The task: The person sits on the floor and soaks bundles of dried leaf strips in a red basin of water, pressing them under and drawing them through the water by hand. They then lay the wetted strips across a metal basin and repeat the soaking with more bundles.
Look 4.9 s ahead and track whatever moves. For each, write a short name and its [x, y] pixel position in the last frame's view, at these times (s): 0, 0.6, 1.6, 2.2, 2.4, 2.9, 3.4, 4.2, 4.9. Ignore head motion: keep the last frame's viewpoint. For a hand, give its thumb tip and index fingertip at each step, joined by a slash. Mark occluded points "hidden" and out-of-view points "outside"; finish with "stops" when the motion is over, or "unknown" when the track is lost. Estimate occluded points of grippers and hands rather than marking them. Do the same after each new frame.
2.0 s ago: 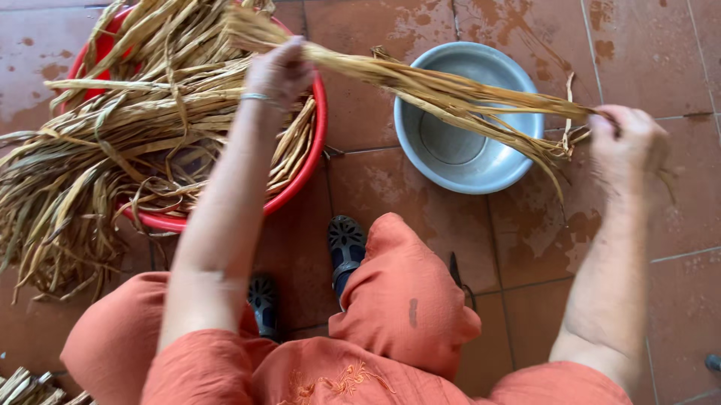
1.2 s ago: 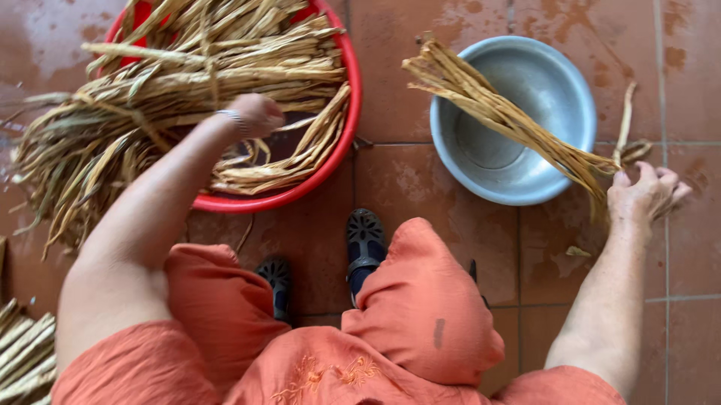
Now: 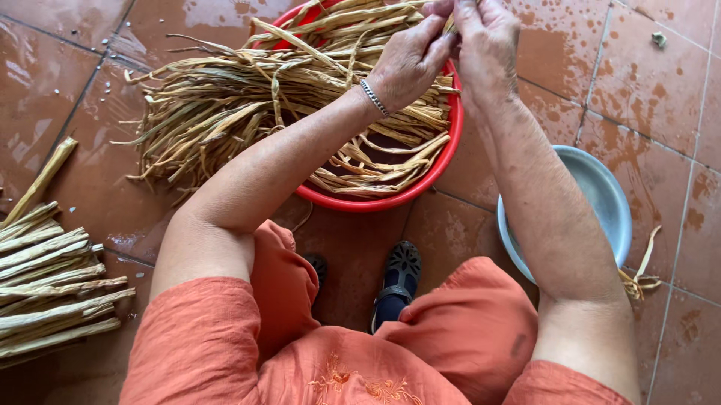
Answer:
bundle of long tan leaf strips: [411, 158] [465, 56] [501, 153] [494, 103] [490, 108] [482, 103] [513, 100] [515, 40] [522, 108]
left hand: [449, 35]/[447, 34] [458, 75]/[457, 84] [408, 175]/[408, 176] [341, 114]/[353, 90] [377, 159]/[382, 159] [402, 151]/[398, 148] [442, 56]/[444, 52] [488, 51]/[483, 73] [469, 135]/[465, 139]
right hand: outside/[442, 8] outside [683, 125]/[682, 118] [678, 76]/[657, 76] [634, 56]/[619, 66] [591, 56]/[584, 52] [547, 33]/[528, 33] outside/[523, 6] [656, 51]/[642, 45]

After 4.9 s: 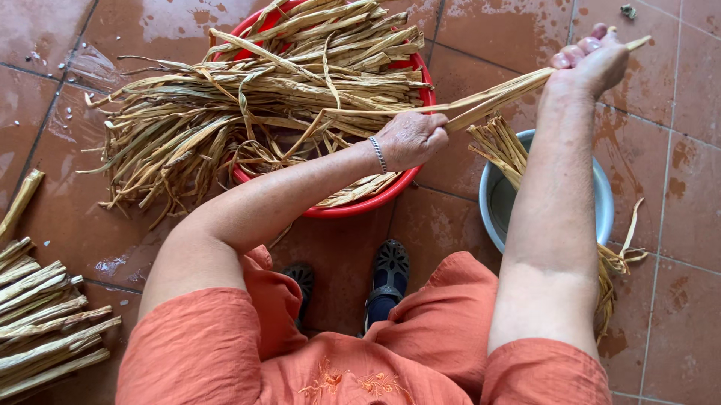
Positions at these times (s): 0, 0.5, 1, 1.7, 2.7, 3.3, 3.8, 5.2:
bundle of long tan leaf strips: [479, 107] [482, 130] [470, 139] [444, 92] [413, 94] [434, 84] [458, 107] [434, 107]
left hand: [437, 132]/[435, 135] [392, 163]/[389, 164] [324, 163]/[324, 158] [396, 162]/[390, 148] [419, 53]/[420, 67] [430, 76]/[429, 93] [408, 136]/[412, 144] [364, 176]/[366, 174]
right hand: [620, 28]/[605, 23] [665, 70]/[652, 64] unknown

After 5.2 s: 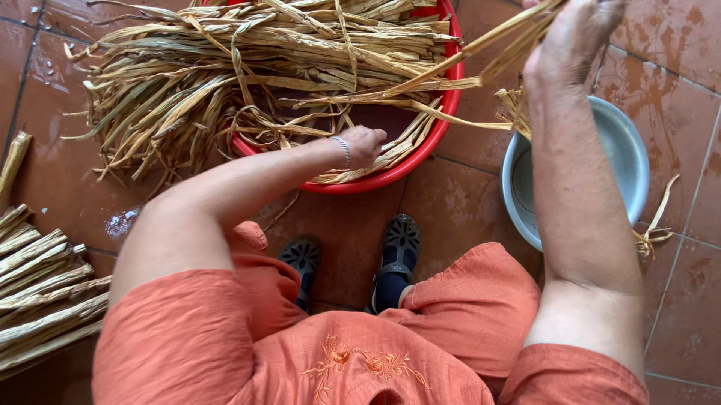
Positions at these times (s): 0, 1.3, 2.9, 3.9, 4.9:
bundle of long tan leaf strips: [467, 65] [435, 63] [505, 86] hidden [431, 71]
left hand: [379, 145]/[382, 142] outside/[448, 16] [379, 134]/[379, 136] [398, 159]/[394, 148] outside/[445, 7]

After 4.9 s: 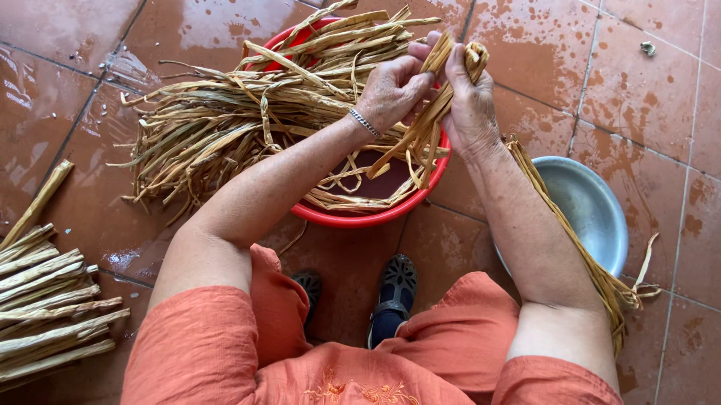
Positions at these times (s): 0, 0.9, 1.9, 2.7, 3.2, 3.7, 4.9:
bundle of long tan leaf strips: [422, 126] [471, 113] [493, 145] [488, 129] [485, 119] [482, 136] [424, 133]
left hand: [431, 76]/[433, 82] [460, 121]/[454, 125] [410, 178]/[407, 178] [313, 149]/[328, 131] [423, 175]/[413, 168] [389, 144]/[394, 132] [443, 66]/[446, 82]
right hand: [459, 49]/[432, 40] [560, 32]/[555, 46] [646, 96]/[642, 92] unknown

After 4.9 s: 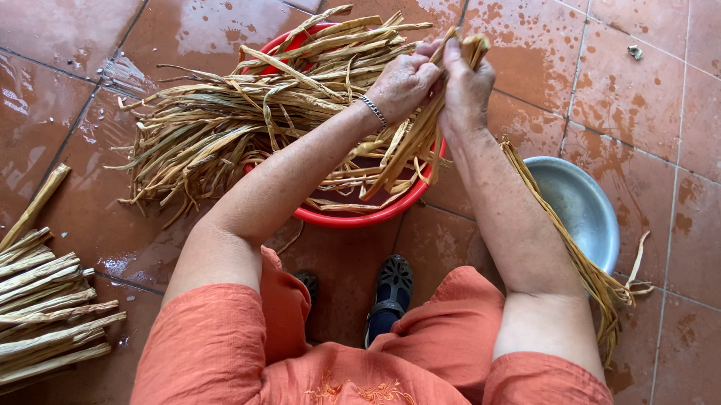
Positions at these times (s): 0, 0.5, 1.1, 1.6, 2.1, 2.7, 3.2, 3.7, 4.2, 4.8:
bundle of long tan leaf strips: [417, 133] [458, 97] [500, 132] [494, 149] [493, 161] [492, 150] [457, 135] [447, 124] [477, 114] [503, 127]
left hand: [433, 67]/[437, 83] [444, 97]/[445, 114] [407, 159]/[405, 163] [361, 178]/[358, 178] [317, 190]/[316, 192] [402, 140]/[399, 133] [452, 76]/[450, 75] [452, 78]/[456, 97] [430, 121]/[432, 134] [386, 158]/[386, 162]
right hand: [453, 42]/[439, 45] [527, 18]/[512, 18] [635, 75]/[625, 70] [695, 106]/[681, 112] [669, 92]/[650, 99] [544, 66]/[552, 65] [470, 62]/[462, 65] [472, 45]/[463, 52] [564, 28]/[555, 29] [646, 73]/[643, 67]

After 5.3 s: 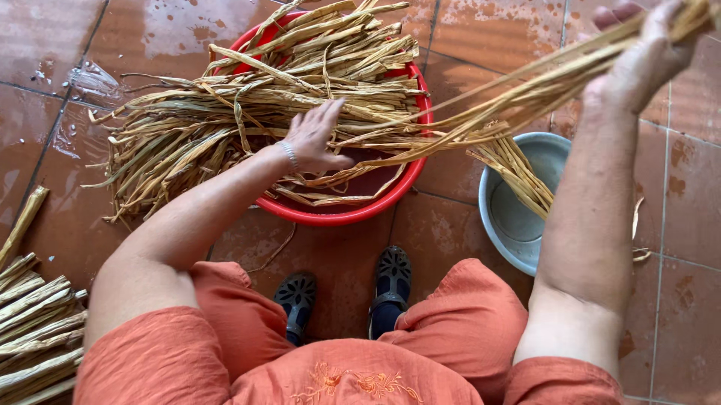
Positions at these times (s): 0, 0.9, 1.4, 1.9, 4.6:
bundle of long tan leaf strips: [513, 107] [430, 58] [325, 176] [323, 178] [243, 66]
left hand: [350, 166]/[343, 96] [286, 55]/[288, 50] [299, 179]/[307, 170] [308, 183]/[314, 178] unknown
right hand: outside [609, 10]/[595, 35] [363, 165]/[342, 157] [352, 168]/[347, 164] [392, 108]/[401, 109]

